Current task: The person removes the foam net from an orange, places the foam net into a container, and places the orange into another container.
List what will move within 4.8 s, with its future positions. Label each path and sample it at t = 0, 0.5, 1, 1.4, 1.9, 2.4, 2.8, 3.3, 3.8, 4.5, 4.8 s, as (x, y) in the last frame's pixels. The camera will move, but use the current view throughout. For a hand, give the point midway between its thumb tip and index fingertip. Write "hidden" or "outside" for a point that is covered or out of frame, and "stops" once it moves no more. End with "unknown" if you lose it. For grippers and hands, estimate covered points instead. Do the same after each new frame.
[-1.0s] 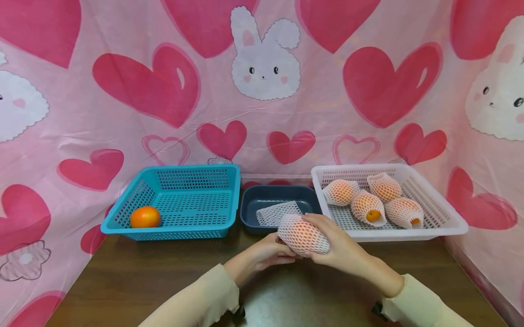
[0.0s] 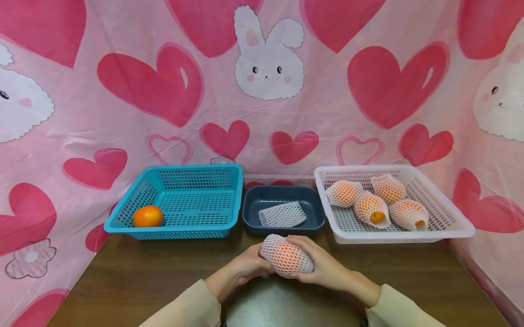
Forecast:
orange: (286, 257) (284, 259) (283, 262) (284, 263) (285, 267) stops
left hand: (278, 260) (274, 253) (275, 252) (279, 253) (281, 254) (281, 255) (281, 250) (282, 251) (281, 260) stops
right hand: (289, 260) (286, 262) (287, 259) (284, 249) (280, 250) (284, 252) (283, 251) (285, 254) (286, 252) (285, 254) (287, 257)

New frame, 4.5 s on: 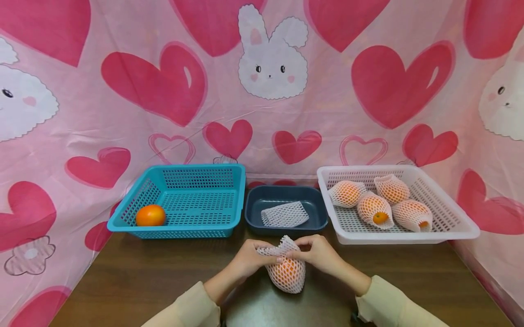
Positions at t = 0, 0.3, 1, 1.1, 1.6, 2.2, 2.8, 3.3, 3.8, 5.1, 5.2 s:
white foam net: (285, 264) (286, 266) (283, 261) (282, 260) (280, 258) (279, 256) (279, 253) (277, 248) (276, 245) (284, 214) (285, 211)
left hand: (281, 259) (282, 259) (281, 250) (282, 251) (279, 258) (278, 251) (279, 255) (277, 248) (280, 255) (281, 263) (281, 263)
right hand: (287, 254) (289, 257) (287, 258) (287, 257) (286, 256) (285, 257) (285, 254) (285, 250) (282, 246) (291, 215) (291, 213)

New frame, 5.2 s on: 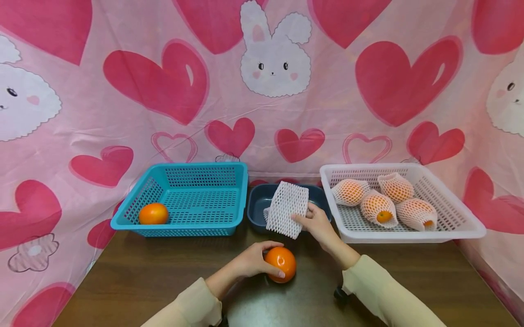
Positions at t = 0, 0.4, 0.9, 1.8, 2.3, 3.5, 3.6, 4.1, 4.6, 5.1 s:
orange: (280, 264) (280, 264) (280, 264) (280, 264) (278, 260) (243, 220) (237, 216) (208, 203) (186, 204) (178, 212)
white foam net: (287, 210) (294, 201) (291, 200) (294, 204) stops
left hand: (284, 262) (284, 262) (284, 261) (284, 261) (282, 256) (244, 214) (239, 210) (209, 195) (185, 198) (176, 211)
right hand: (294, 212) (308, 198) (305, 197) (293, 215) (295, 211) (267, 206) (263, 208) (246, 210) (240, 211) (240, 211)

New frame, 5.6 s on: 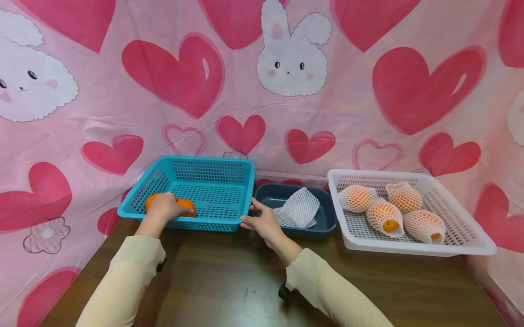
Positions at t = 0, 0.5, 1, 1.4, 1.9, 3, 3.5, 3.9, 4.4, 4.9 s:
left hand: (181, 212) (182, 208) (182, 207) (180, 208) (188, 196) (250, 195) (282, 204) (299, 207) (325, 214) (342, 220)
right hand: (245, 208) (246, 208) (246, 209) (252, 209) (263, 207) (324, 202) (348, 200) (369, 199) (383, 205) (382, 210)

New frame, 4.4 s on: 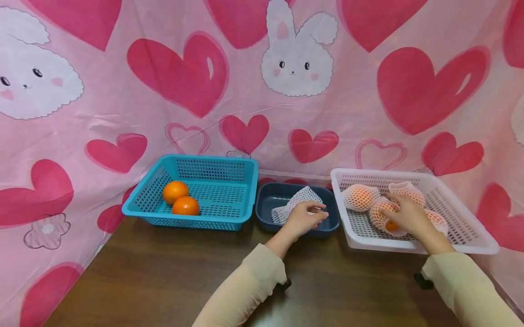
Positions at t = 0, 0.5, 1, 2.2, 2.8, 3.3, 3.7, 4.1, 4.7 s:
orange in white foam net: (386, 215) (385, 216) (385, 217) (390, 214) (389, 209) (374, 210) (364, 212) (347, 216) (326, 229)
left hand: (329, 213) (345, 219) (347, 217) (347, 219) (346, 219) (346, 222) (344, 222) (334, 230) (306, 242)
right hand: (386, 204) (385, 209) (384, 210) (389, 210) (387, 207) (371, 208) (359, 210) (344, 215) (323, 229)

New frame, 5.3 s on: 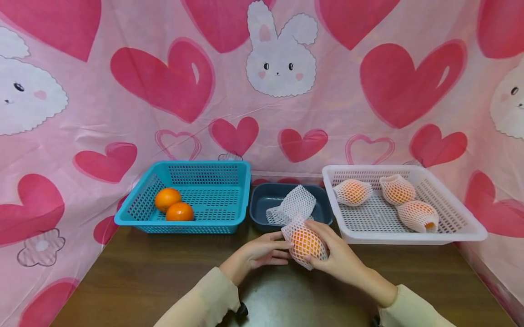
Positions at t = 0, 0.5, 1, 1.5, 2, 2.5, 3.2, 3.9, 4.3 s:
orange in white foam net: (305, 243) (298, 251) (294, 253) (297, 257) (299, 260) (298, 257) (295, 259) stops
right hand: (305, 242) (298, 249) (293, 250) (296, 240) (297, 243) (299, 239) (295, 241) (295, 245) (296, 246)

